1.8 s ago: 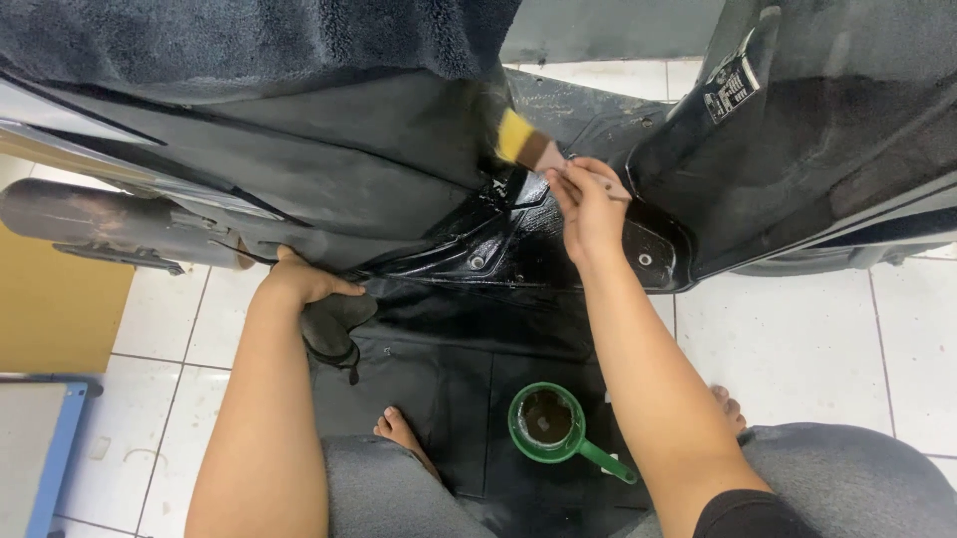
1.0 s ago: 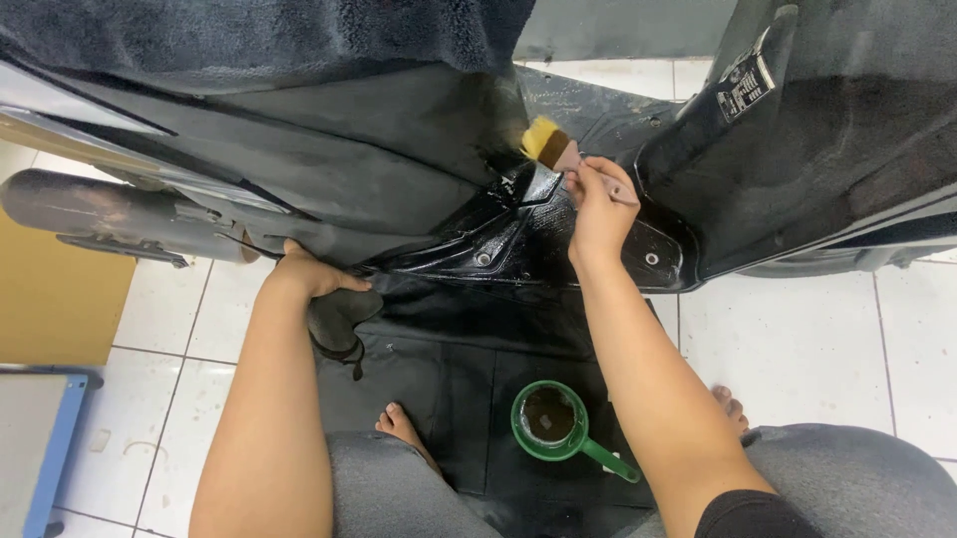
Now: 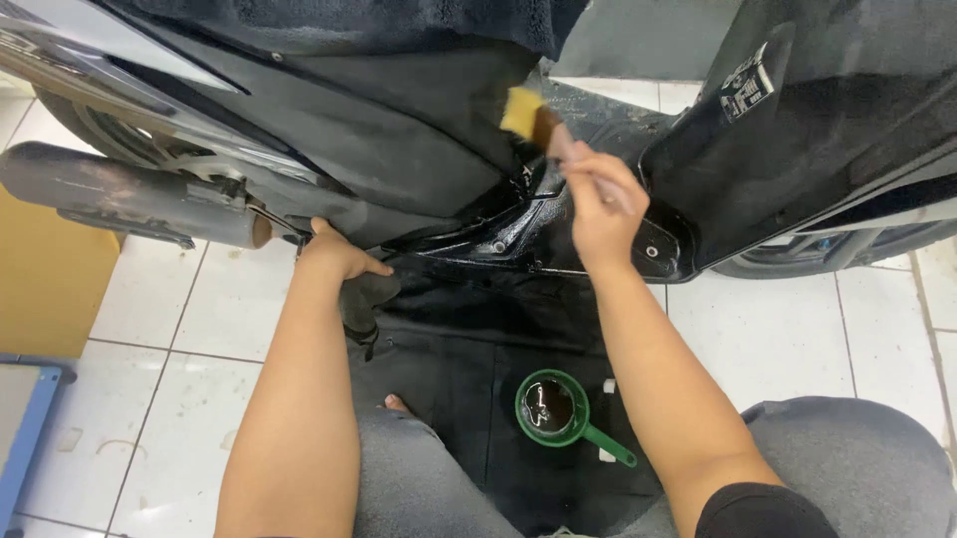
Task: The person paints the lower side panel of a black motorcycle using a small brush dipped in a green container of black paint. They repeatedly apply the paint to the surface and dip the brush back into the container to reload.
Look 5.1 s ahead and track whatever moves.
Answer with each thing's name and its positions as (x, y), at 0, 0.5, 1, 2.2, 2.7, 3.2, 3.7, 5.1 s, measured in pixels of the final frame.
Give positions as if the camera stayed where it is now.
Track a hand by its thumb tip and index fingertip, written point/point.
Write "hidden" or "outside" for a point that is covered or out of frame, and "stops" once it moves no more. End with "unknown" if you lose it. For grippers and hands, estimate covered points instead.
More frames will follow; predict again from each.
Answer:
yellow-bristled paintbrush: (562, 142) (549, 145) (541, 154) (515, 157) (475, 188) (513, 187) (541, 175) (534, 201)
right hand: (565, 161)/(565, 168) (561, 159)/(559, 164) (541, 177)/(541, 182) (520, 178)/(516, 184) (479, 213)/(475, 226) (518, 209)/(514, 221) (546, 195)/(543, 205) (535, 214)/(534, 224)

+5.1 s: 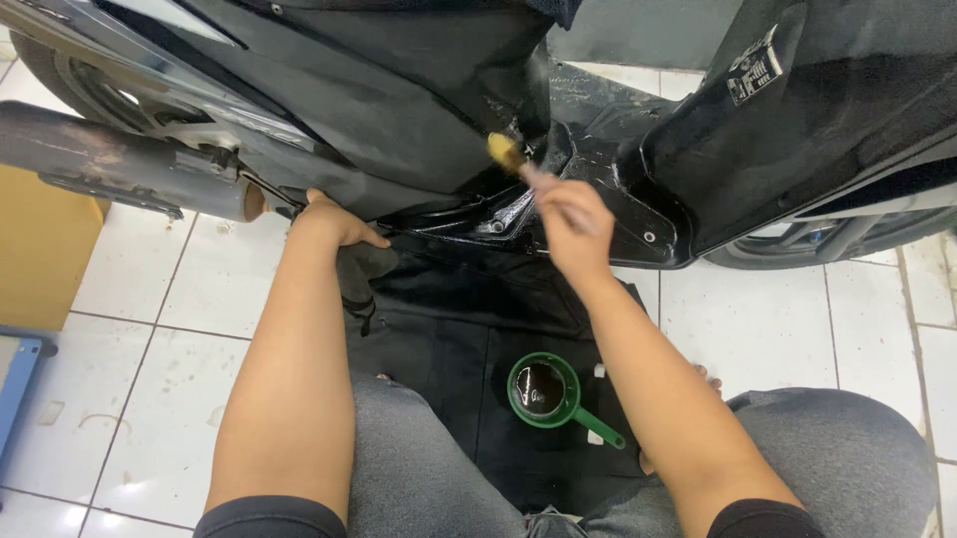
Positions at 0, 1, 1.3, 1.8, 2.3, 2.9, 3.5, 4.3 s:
yellow-bristled paintbrush: (535, 179) (554, 195) (548, 247) (545, 332) (546, 382) (553, 378) (550, 347) (551, 348)
green plastic dipper with handle: (546, 390) (546, 390) (546, 390) (546, 390) (546, 390) (539, 390) (530, 358) (530, 352)
left hand: (396, 249)/(305, 198) (393, 247)/(309, 199) (374, 235)/(314, 196) (364, 239)/(324, 199) (362, 240)/(326, 191) (359, 240)/(319, 200) stops
right hand: (536, 193)/(535, 202) (558, 204)/(561, 190) (556, 246)/(557, 236) (545, 327)/(543, 324) (542, 379)/(543, 375) (554, 371)/(556, 373) (549, 338)/(548, 356) (549, 340)/(564, 368)

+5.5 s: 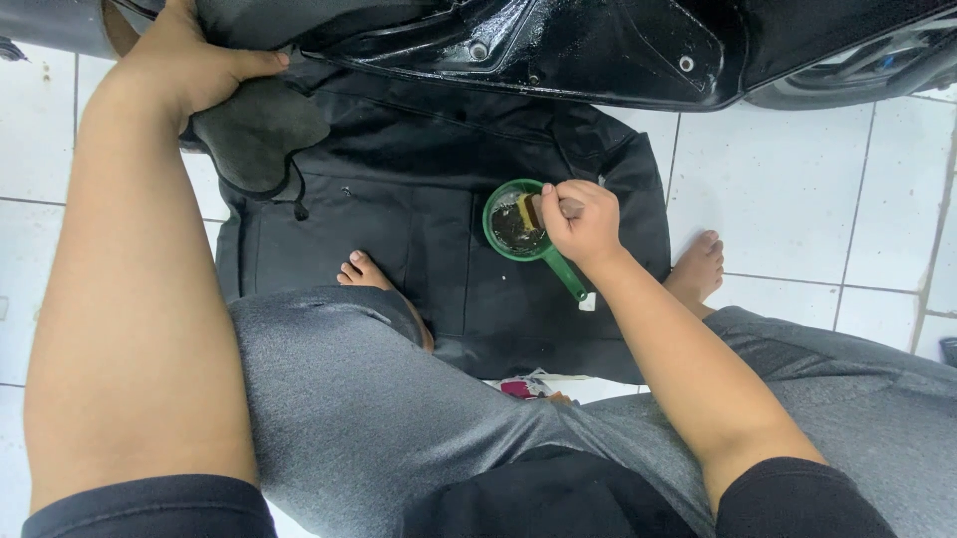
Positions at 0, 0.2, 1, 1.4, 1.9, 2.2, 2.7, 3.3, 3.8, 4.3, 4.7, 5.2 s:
yellow-bristled paintbrush: (546, 209) (549, 206) (536, 210) (527, 211) (527, 200) (545, 208) (549, 202) (547, 206) (540, 200) (539, 209) (540, 206) (528, 204)
left hand: (288, 63)/outside (288, 61)/outside (291, 59)/outside (289, 59)/outside (289, 62)/outside (289, 60)/(222, 20) (287, 63)/(221, 20) (289, 61)/(219, 22) (288, 62)/(212, 13) (290, 61)/(220, 20) (288, 59)/(223, 20) (288, 60)/(212, 4)
right hand: (551, 186)/(559, 216) (555, 180)/(565, 215) (533, 196)/(536, 211) (517, 205)/(533, 230) (522, 188)/(532, 212) (546, 177)/(550, 210) (555, 179)/(561, 214) (547, 183)/(570, 219) (546, 175)/(549, 207) (533, 186)/(539, 224) (530, 192)/(551, 221) (518, 194)/(528, 218)

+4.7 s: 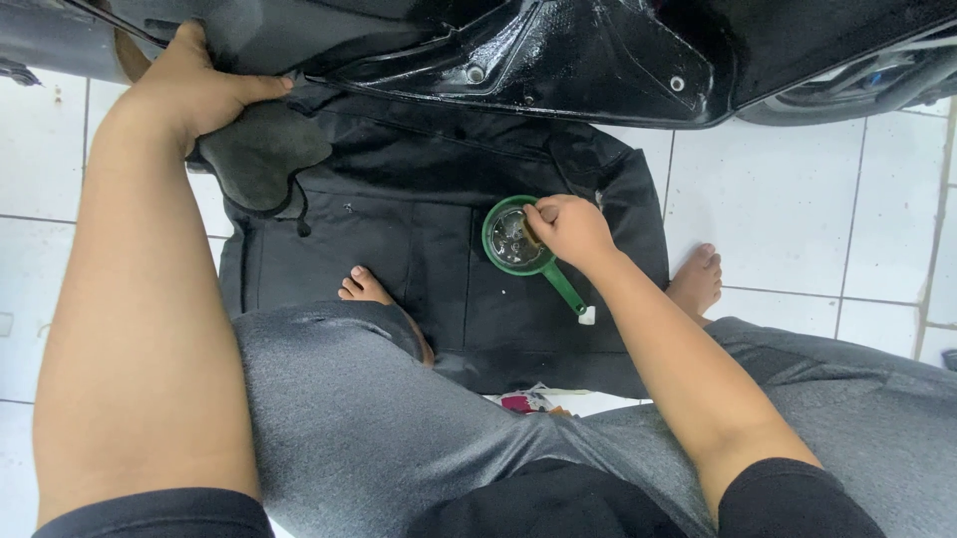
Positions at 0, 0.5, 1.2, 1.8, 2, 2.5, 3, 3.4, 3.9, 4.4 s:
yellow-bristled paintbrush: (538, 221) (526, 220) (517, 216) (466, 65) (439, 36) (431, 50) (425, 51) (423, 79) (447, 68) (417, 64)
left hand: (294, 84)/(233, 47) (294, 85)/(223, 33) (295, 85)/(221, 36) (304, 83)/(216, 24) (309, 89)/(226, 36) (304, 95)/(220, 48) (318, 89)/(214, 37) (313, 105)/(220, 41) (314, 110)/(220, 40) (317, 109)/(227, 44)
right hand: (528, 208)/(549, 236) (516, 210)/(527, 233) (508, 204)/(507, 209) (485, 80)/(479, 85) (458, 63)/(448, 53) (436, 92)/(430, 82) (429, 95)/(424, 86) (429, 115)/(423, 104) (453, 107)/(449, 97) (423, 105)/(422, 98)

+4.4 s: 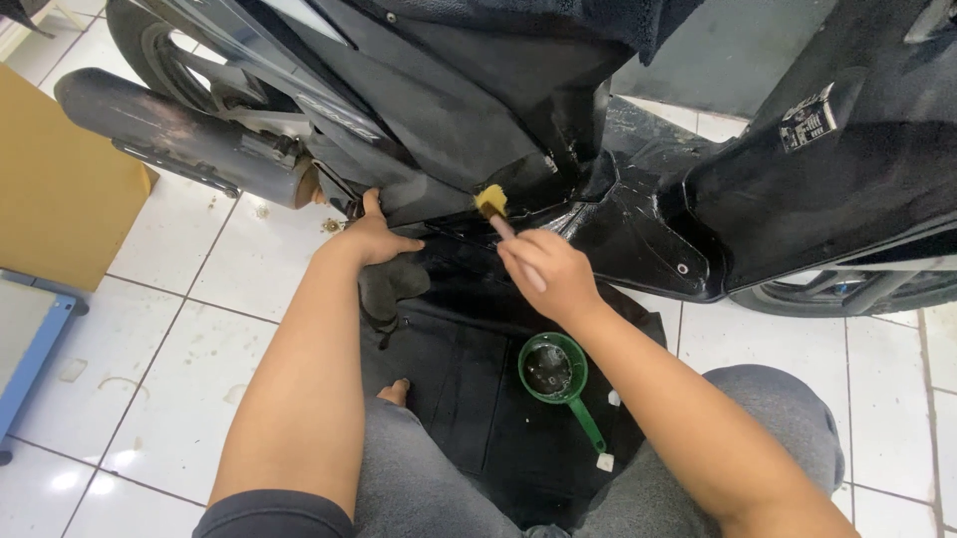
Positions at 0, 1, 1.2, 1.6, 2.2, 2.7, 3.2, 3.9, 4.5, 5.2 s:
yellow-bristled paintbrush: (504, 229) (501, 209) (505, 218) (518, 210) (475, 225) (472, 217) (466, 201) (460, 193) (494, 177) (527, 163)
right hand: (502, 254)/(503, 249) (499, 241)/(500, 242) (507, 241)/(509, 242) (515, 246)/(513, 241) (479, 252)/(479, 249) (476, 247)/(476, 245) (467, 234)/(467, 234) (460, 221)/(457, 218) (499, 206)/(491, 205) (524, 194)/(521, 189)

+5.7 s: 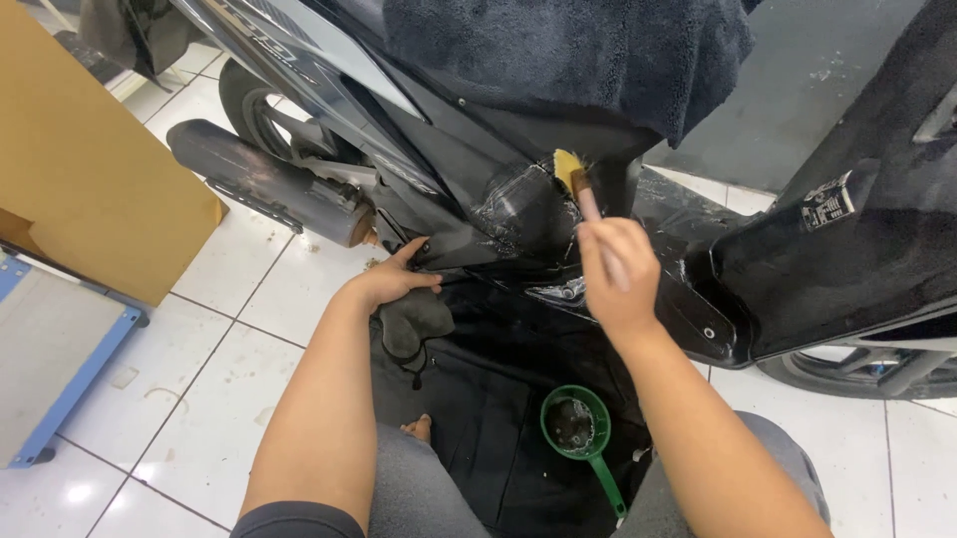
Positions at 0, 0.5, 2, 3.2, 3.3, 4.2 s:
yellow-bristled paintbrush: (588, 205) (607, 197) (560, 224) (615, 189) (666, 186) (578, 220)
left hand: (454, 277)/(428, 241) (450, 275)/(423, 240) (448, 277)/(423, 239) (456, 274)/(423, 242) (456, 274)/(426, 243) (449, 253)/(421, 242)
right hand: (585, 230)/(577, 229) (604, 217)/(599, 220) (560, 255)/(557, 250) (610, 224)/(602, 223) (659, 203)/(650, 205) (573, 248)/(572, 246)

